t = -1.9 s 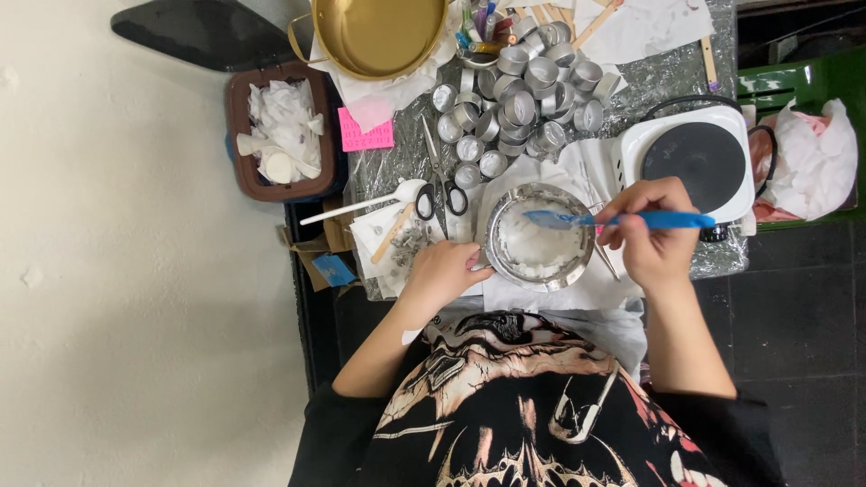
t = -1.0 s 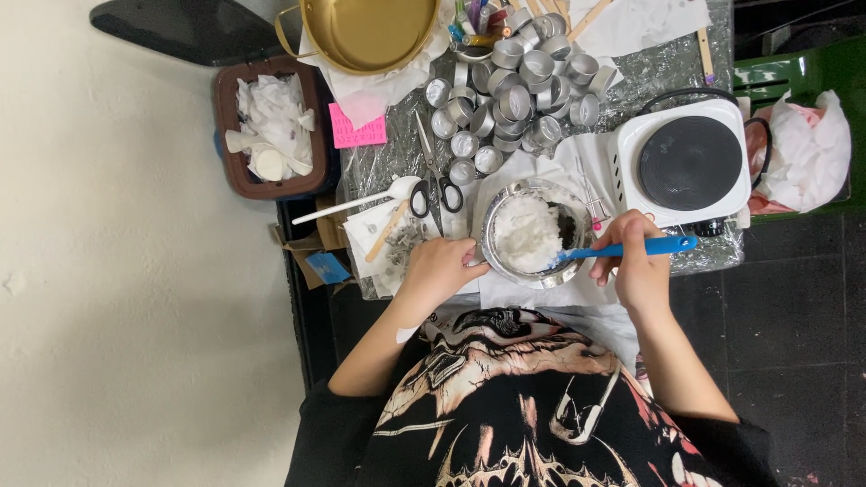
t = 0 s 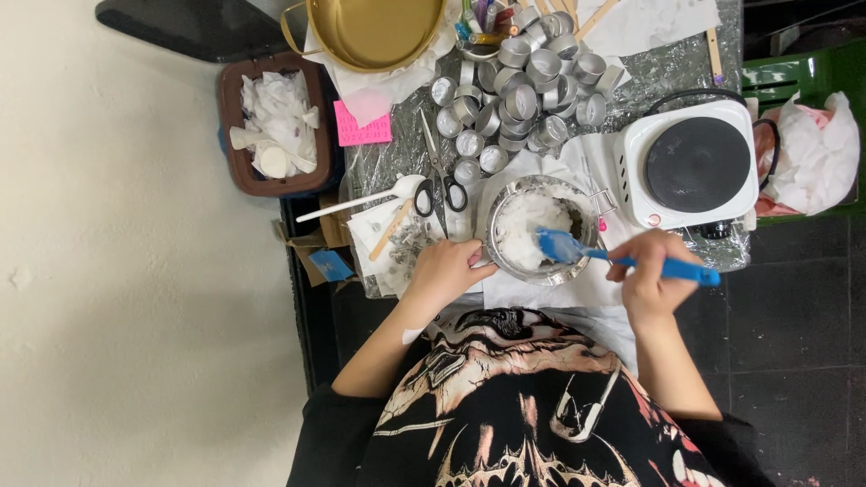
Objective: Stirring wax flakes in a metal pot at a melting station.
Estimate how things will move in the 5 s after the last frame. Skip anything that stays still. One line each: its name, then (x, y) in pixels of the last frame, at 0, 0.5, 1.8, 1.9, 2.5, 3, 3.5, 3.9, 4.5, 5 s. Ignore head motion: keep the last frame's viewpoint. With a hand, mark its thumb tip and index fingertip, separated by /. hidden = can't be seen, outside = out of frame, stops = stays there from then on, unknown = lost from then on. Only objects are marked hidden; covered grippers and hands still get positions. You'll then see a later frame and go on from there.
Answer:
blue silicone spatula: (620, 258) (667, 275) (684, 257) (681, 254) (640, 275) (657, 233) (579, 262) (672, 222) (667, 246) (606, 243)
left hand: (496, 268)/(469, 269) (498, 269)/(470, 272) (501, 272)/(478, 268) (502, 273)/(478, 268) (502, 270)/(479, 264) (508, 273)/(486, 265) (504, 271)/(480, 255) stops
right hand: (663, 237)/(640, 252) (732, 312)/(710, 287) (756, 256)/(724, 258) (750, 253)/(721, 251) (666, 280)/(659, 272) (685, 224)/(674, 220) (570, 285)/(582, 274) (740, 202)/(701, 215) (716, 242)/(682, 237) (584, 267)/(604, 257)

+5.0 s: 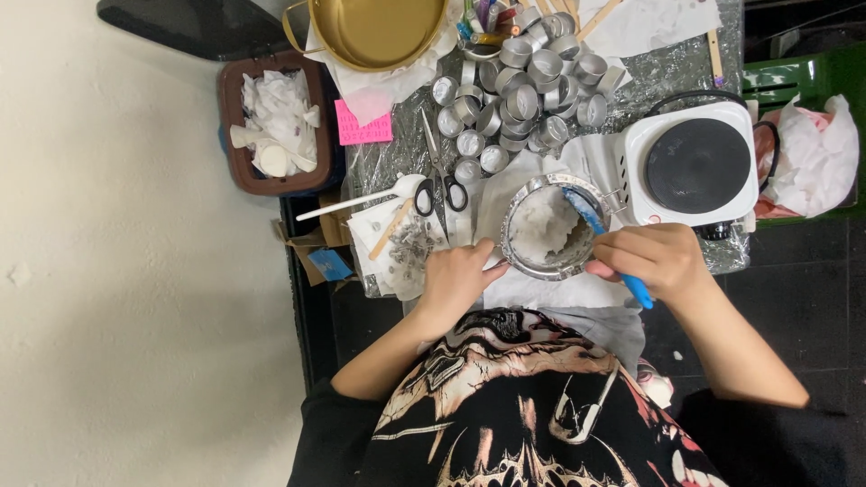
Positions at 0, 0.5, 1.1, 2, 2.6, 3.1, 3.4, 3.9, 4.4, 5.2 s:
blue silicone spatula: (604, 241) (610, 279) (619, 209) (635, 199) (614, 220) (620, 211) (583, 266) (617, 220) (623, 265) (636, 238)
right hand: (581, 265)/(602, 255) (616, 281)/(613, 284) (636, 166)/(631, 187) (647, 166)/(665, 165) (627, 200)/(650, 199) (627, 189)/(669, 206) (581, 254)/(606, 269) (632, 204)/(650, 223) (635, 252)/(641, 265) (673, 216)/(675, 229)

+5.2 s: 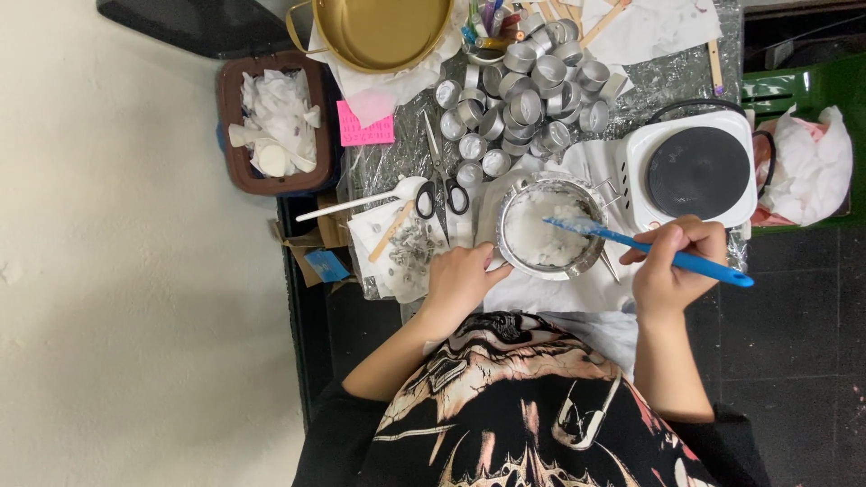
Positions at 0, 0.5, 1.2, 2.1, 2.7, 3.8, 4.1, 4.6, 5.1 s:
blue silicone spatula: (636, 245) (625, 232) (567, 255) (634, 226) (611, 241) (682, 224) (646, 221) (643, 236) (634, 268)
right hand: (674, 224)/(675, 237) (633, 212)/(641, 223) (556, 256)/(564, 249) (640, 184)/(619, 216) (611, 235)/(616, 235) (737, 214)/(736, 221) (679, 205)/(685, 209) (672, 214)/(669, 213) (648, 273)/(656, 252)

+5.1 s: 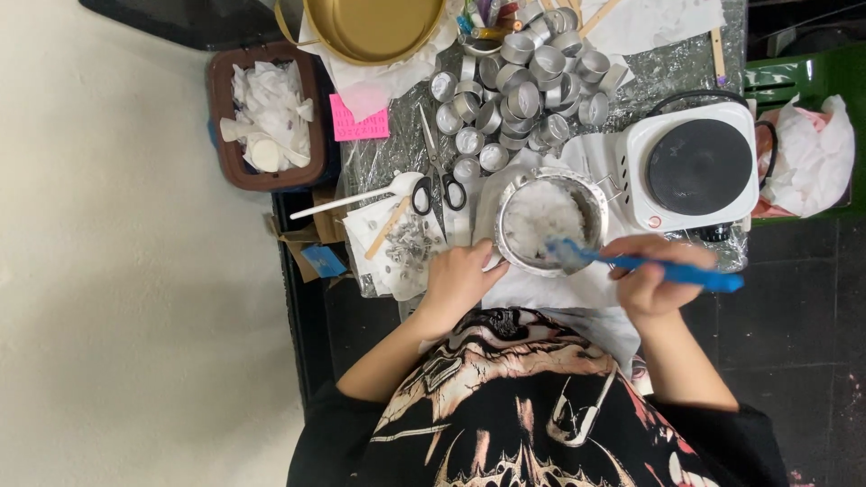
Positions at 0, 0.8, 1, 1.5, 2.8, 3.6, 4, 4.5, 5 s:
blue silicone spatula: (633, 264) (657, 242) (619, 227) (653, 252) (624, 221) (620, 212) (636, 234) (581, 188) (648, 194)
small steel pot of wax flakes: (551, 222) (550, 222) (553, 223) (554, 222) (550, 219) (540, 205) (549, 211) (555, 224) (557, 226)
left hand: (507, 266)/(485, 260) (508, 264)/(480, 262) (510, 266)/(482, 262) (511, 265)/(483, 259) (510, 262)/(479, 253) (501, 246)/(469, 245) (507, 250)/(477, 242) (513, 264)/(482, 258) (509, 263)/(482, 254)
right hand: (647, 269)/(656, 248) (703, 229)/(688, 230) (664, 225)/(652, 224) (691, 238)/(682, 247) (631, 227)/(655, 228) (608, 220)/(618, 216) (652, 199)/(622, 235) (576, 177)/(592, 157) (656, 176)/(690, 169)

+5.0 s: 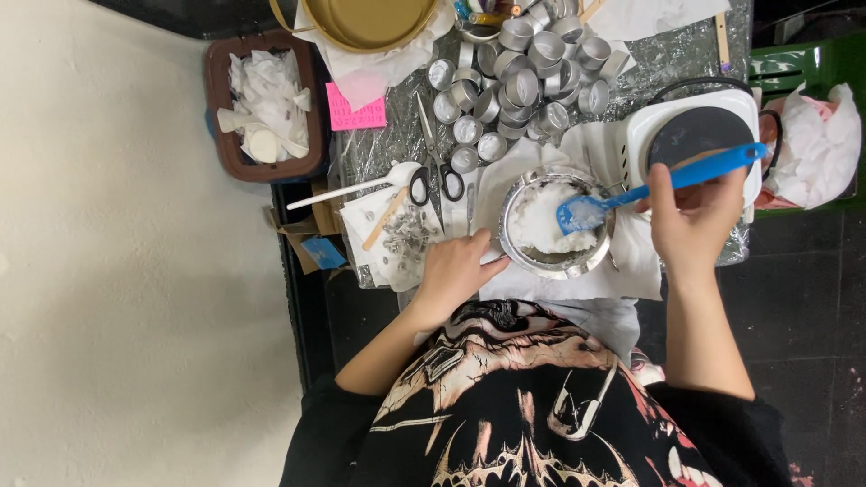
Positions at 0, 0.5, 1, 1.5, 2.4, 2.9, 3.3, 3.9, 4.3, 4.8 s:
blue silicone spatula: (649, 189) (561, 187) (649, 186) (579, 170) (636, 151) (646, 189) (626, 189) (621, 177) (626, 187) (570, 196)
right hand: (658, 171)/(692, 164) (554, 181)/(570, 164) (652, 169)/(682, 160) (573, 159)/(588, 139) (638, 126)/(662, 119) (646, 175)/(667, 161) (620, 191)/(634, 175) (621, 163)/(640, 149) (634, 158)/(661, 143) (567, 186)/(583, 171)

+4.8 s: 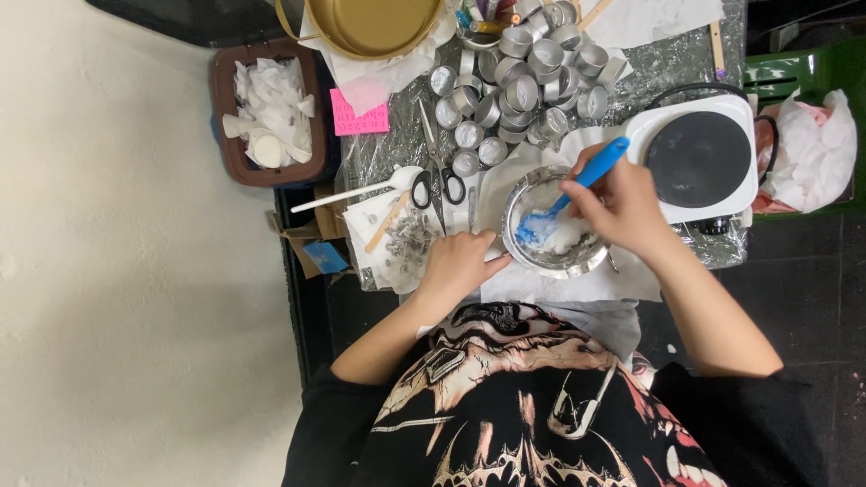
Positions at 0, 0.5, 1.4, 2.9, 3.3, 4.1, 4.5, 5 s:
blue silicone spatula: (568, 195) (650, 220) (643, 206) (590, 221) (651, 192) (664, 177) (630, 243) (627, 204)
left hand: (510, 260)/(484, 244) (510, 260)/(485, 241) (510, 256)/(484, 243) (510, 254)/(484, 245) (513, 257)/(485, 244) (493, 251)/(477, 226) (498, 250)/(471, 231) (504, 252)/(472, 242)
right hand: (565, 185)/(581, 170) (636, 204)/(649, 208) (747, 172)/(703, 218) (631, 197)/(626, 240) (759, 154)/(700, 208) (827, 127)/(763, 191) (772, 244)/(707, 276) (727, 199)/(681, 230)

